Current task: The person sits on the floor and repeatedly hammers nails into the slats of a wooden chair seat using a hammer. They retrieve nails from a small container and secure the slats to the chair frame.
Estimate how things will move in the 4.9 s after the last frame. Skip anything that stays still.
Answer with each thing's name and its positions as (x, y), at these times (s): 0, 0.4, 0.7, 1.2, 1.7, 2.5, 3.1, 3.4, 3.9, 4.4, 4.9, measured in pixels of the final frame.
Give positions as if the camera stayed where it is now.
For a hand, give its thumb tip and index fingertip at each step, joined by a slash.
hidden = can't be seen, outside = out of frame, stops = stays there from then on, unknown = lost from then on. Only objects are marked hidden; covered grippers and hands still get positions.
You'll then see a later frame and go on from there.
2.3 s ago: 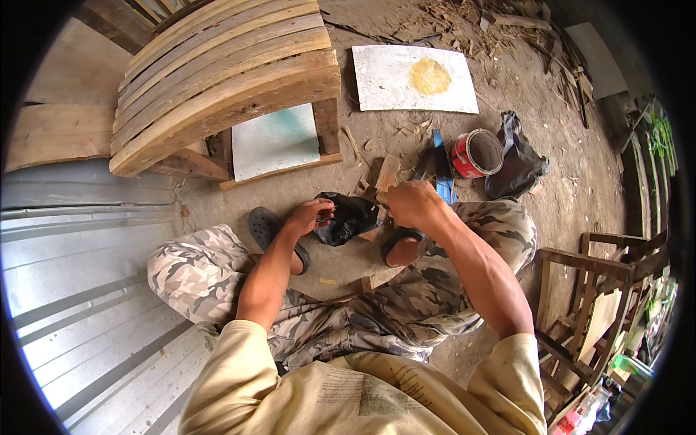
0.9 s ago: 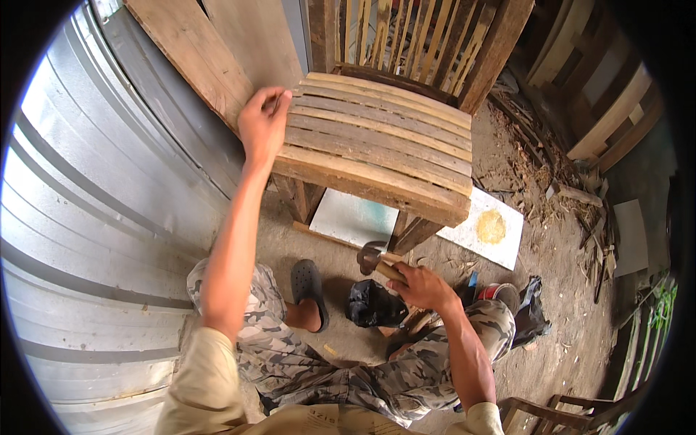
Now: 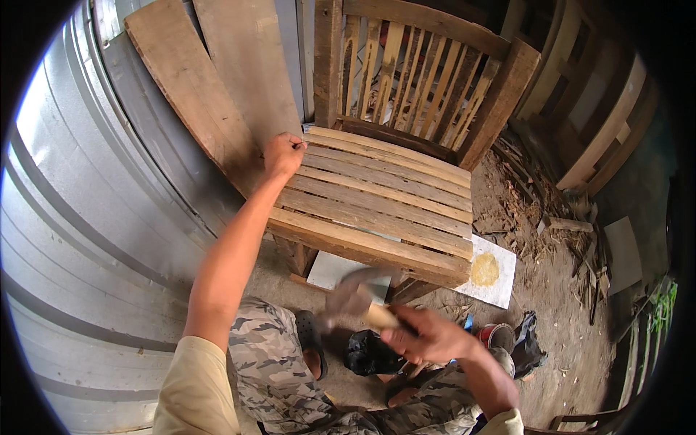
claw hammer with wooden handle: (380, 316) (373, 130) (355, 147) (358, 148) (358, 146) (358, 147) (363, 143) (358, 125) (336, 123) stops
small metal nail: (298, 146) (299, 143) (297, 147) (298, 147) (310, 144) (311, 146) (314, 148) stops
left hand: (305, 143)/(298, 143) (305, 144)/(299, 143) (303, 147)/(296, 148) (302, 146)/(296, 146) (316, 142)/(311, 140) (315, 145)/(309, 144) (317, 147)/(313, 144) stops
right hand: (382, 334)/(383, 328) (369, 158)/(387, 147) (361, 164)/(372, 150) (357, 165)/(370, 151) (358, 165)/(372, 152) (359, 164)/(372, 149) (357, 160)/(375, 149) (343, 138)/(363, 136) (334, 138)/(349, 132) (333, 132)/(347, 127) (333, 134)/(347, 124)

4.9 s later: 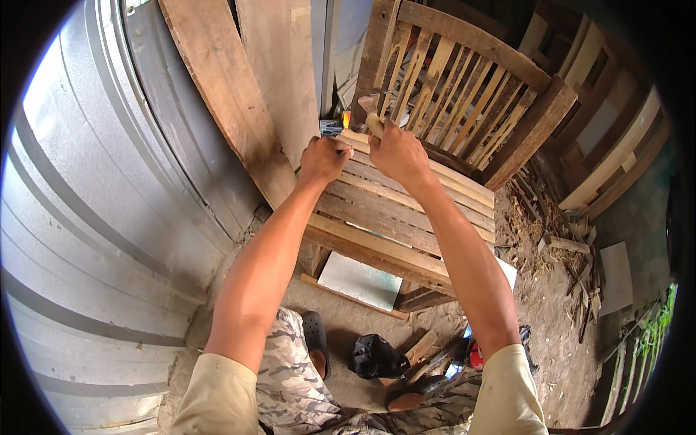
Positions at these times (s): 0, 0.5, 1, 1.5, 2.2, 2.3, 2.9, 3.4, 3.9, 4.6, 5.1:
claw hammer with wooden handle: (375, 124) (379, 134) (368, 122) (372, 144) (375, 146) (378, 140) (373, 147) (485, 310) (418, 369) (423, 376) (420, 386)
left hand: (350, 151)/(347, 148) (342, 145)/(336, 141) (343, 149)/(332, 152) (341, 149)/(331, 150) (338, 146)/(328, 148) (338, 148)/(328, 150) (333, 149)/(325, 148) (372, 170)/(370, 149) (416, 211)/(401, 174) (413, 263)/(402, 229) (372, 324)/(370, 313)
right hand: (374, 141)/(386, 132) (375, 149)/(388, 140) (372, 141)/(383, 133) (369, 149)/(383, 142) (377, 156)/(391, 150) (377, 151)/(393, 146) (370, 157)/(382, 162) (479, 314)/(476, 321) (414, 375)/(421, 371) (421, 390)/(424, 377) (414, 404)/(422, 391)

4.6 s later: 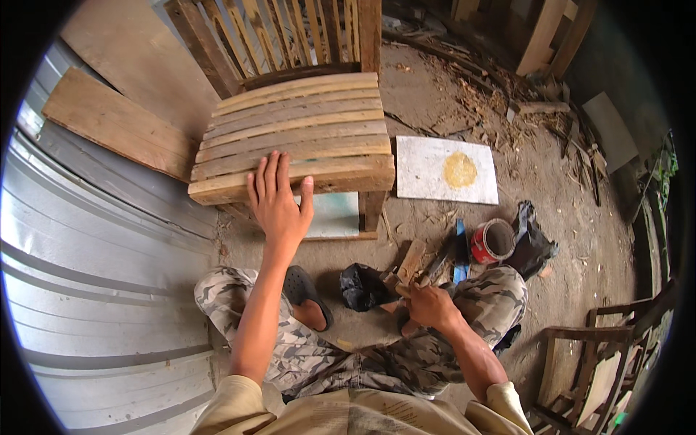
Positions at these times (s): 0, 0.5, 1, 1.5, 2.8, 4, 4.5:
claw hammer with wooden handle: (403, 290) (412, 302) (418, 309) (420, 309) (418, 307) (422, 255) (417, 258)
small metal nail: hidden hidden hidden hidden hidden (348, 119) (365, 73)
left hand: (308, 178)/(284, 153) (343, 255)/(336, 245) (361, 294)/(360, 288) (359, 286)/(357, 282) (369, 282)/(369, 283) (351, 127)/(347, 123) (366, 73)/(365, 73)
right hand: (406, 306)/(406, 291) (412, 323)/(418, 307) (429, 323)/(425, 321) (431, 322)/(423, 321) (429, 322)/(422, 316) (418, 266)/(428, 260) (415, 267)/(425, 259)

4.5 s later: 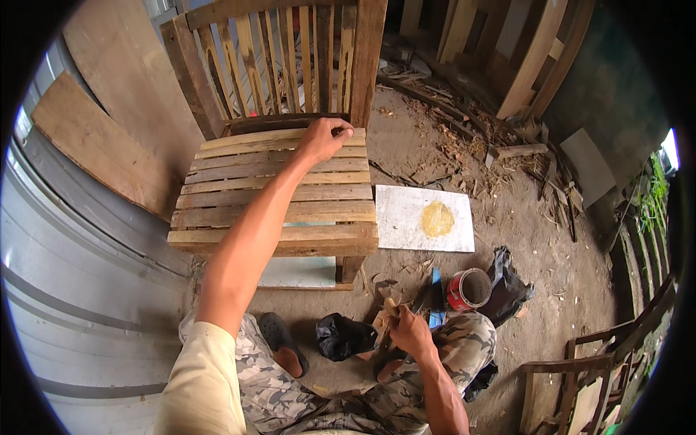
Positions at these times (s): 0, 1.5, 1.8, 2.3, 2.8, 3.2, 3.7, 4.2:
claw hammer with wooden handle: (391, 309) (372, 115) (374, 116) (373, 116) (373, 129) (373, 95) (371, 110) (368, 135)
left hand: (351, 132)/(350, 130) (355, 135)/(350, 131) (354, 135)/(349, 131) (352, 137)/(348, 135) (352, 140)/(348, 134) (342, 141)/(340, 136) (338, 142)/(336, 137) (338, 141)/(335, 139)
right hand: (389, 318)/(399, 310) (372, 127)/(382, 131) (372, 130)/(382, 131) (371, 131)/(379, 131) (373, 142)/(381, 141) (369, 112)/(380, 113) (369, 127)/(376, 124) (370, 148)/(378, 146)

